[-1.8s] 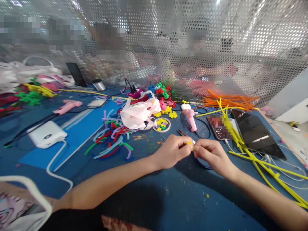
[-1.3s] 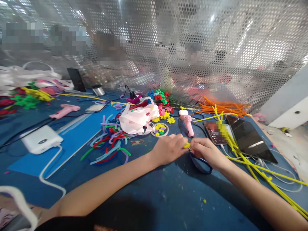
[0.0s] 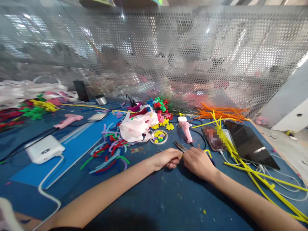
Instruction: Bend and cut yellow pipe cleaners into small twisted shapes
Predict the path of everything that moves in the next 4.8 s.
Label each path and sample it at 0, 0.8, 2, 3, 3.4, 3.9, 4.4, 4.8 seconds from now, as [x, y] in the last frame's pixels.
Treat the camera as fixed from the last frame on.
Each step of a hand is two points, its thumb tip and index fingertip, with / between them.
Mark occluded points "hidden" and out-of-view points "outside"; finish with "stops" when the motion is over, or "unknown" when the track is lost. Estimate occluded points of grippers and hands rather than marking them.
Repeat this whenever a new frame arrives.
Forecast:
yellow pipe cleaner: [207, 152] [206, 155] [193, 156] stops
left hand: [184, 154]/[178, 159] [183, 151]/[180, 159] [180, 154]/[182, 153] [179, 153]/[179, 155] stops
right hand: [185, 159]/[187, 164] [183, 157]/[183, 161] stops

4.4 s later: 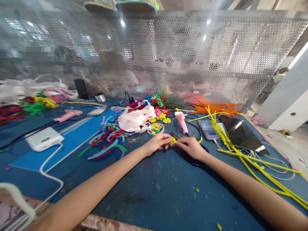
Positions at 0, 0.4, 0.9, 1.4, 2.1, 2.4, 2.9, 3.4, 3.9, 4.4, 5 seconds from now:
yellow pipe cleaner: [187, 142] [186, 142] [187, 141] [187, 142] [180, 151] [178, 153] [167, 162] [166, 161] [166, 162] [162, 163] [156, 161]
left hand: [174, 139]/[173, 143] [174, 138]/[175, 142] [176, 139]/[174, 144] [175, 139]/[176, 140] [177, 144]/[177, 146] [177, 141]/[179, 143] [177, 142]/[177, 147] [178, 142]/[178, 146] [177, 141]/[177, 141] [174, 141]/[175, 141] [177, 151]/[172, 153]
right hand: [177, 143]/[176, 148] [177, 144]/[176, 149] [179, 144]/[177, 146] [177, 144]/[178, 150] [180, 146]/[177, 145] [182, 142]/[179, 141] [179, 145]/[176, 141] [180, 143]/[178, 144] [178, 142]/[179, 148] [178, 141]/[182, 147] [177, 158]/[180, 163]

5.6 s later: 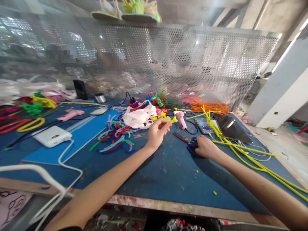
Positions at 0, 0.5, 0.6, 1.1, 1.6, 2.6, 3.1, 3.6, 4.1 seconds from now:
yellow pipe cleaner: [165, 123] [154, 135] [156, 135] [162, 136] [163, 135] [145, 135] [144, 135] [143, 137] [145, 135]
blue-handled scissors: [189, 142] [193, 147] [194, 148] [201, 157] [199, 156] [202, 151] [208, 150] stops
small yellow twisted shape: hidden hidden hidden hidden [184, 137] [167, 138] [162, 140] [161, 127] [160, 115]
left hand: [171, 124]/[171, 124] [177, 131]/[180, 130] [180, 133]/[181, 132] [184, 138]/[185, 138] [182, 139]/[184, 139] [164, 128]/[166, 128] [166, 131]/[167, 132] [164, 125]/[164, 124] [167, 133]/[168, 134]

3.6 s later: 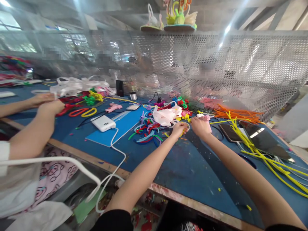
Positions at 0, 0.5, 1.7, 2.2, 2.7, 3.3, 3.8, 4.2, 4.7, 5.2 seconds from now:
yellow pipe cleaner: [168, 135] [171, 133] [185, 133] [187, 124] [199, 125] [197, 122] [198, 123] [195, 124] [196, 125] [199, 127]
small yellow twisted shape: [187, 127] [186, 116] hidden hidden hidden hidden hidden hidden hidden hidden
left hand: [189, 126]/[189, 125] [192, 134]/[192, 135] [191, 126]/[190, 125] [189, 118]/[185, 114] [190, 118]/[185, 115] [195, 122]/[192, 119] [199, 126]/[197, 121] [193, 124]/[189, 121] [195, 127]/[195, 122] [198, 129]/[199, 126]
right hand: [193, 122]/[193, 122] [187, 121]/[187, 122] [191, 124]/[190, 125] [224, 107]/[221, 101] [195, 122]/[193, 123] [199, 124]/[197, 124] [200, 124]/[200, 126] [200, 125]/[198, 124] [199, 126]/[197, 125] [201, 126]/[201, 129]

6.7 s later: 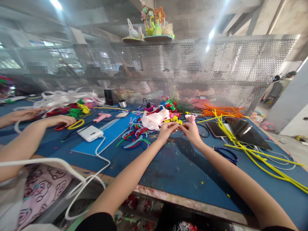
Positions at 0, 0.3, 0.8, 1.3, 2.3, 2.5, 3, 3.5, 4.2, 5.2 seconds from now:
yellow pipe cleaner: [180, 126] [180, 128] [188, 140] [186, 136] [179, 129] [178, 129] [185, 137] [179, 127] [180, 128] [184, 141]
left hand: [178, 125]/[178, 124] [179, 126]/[179, 125] [179, 129]/[181, 128] [178, 126]/[178, 127] [180, 128]/[175, 134] [178, 126]/[175, 134] [179, 127]/[179, 131] [179, 126]/[179, 131] [174, 122]/[174, 123] [182, 133]/[181, 134]
right hand: [180, 126]/[180, 130] [180, 128]/[181, 131] [179, 126]/[182, 130] [177, 125]/[178, 126] [179, 131]/[179, 133] [181, 132]/[180, 134] [179, 126]/[179, 131] [180, 126]/[180, 127] [179, 127]/[177, 124] [179, 130]/[181, 132]

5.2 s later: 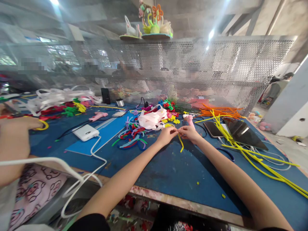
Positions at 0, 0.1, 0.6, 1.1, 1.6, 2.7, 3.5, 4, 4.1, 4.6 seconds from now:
yellow pipe cleaner: [181, 141] [182, 143] [189, 142] [191, 142] [190, 143] [190, 145] [192, 145] [189, 147] [189, 147] [194, 147]
left hand: [179, 133]/[178, 134] [180, 134]/[180, 136] [190, 133]/[189, 134] [192, 132]/[191, 135] [192, 135]/[192, 136] [195, 133]/[193, 136] [195, 135]/[195, 137] stops
right hand: [177, 130]/[178, 132] [178, 130]/[180, 133] [189, 134]/[190, 136] [192, 132]/[191, 134] [194, 136]/[194, 136] [196, 134]/[195, 134] [196, 135]/[195, 138] stops

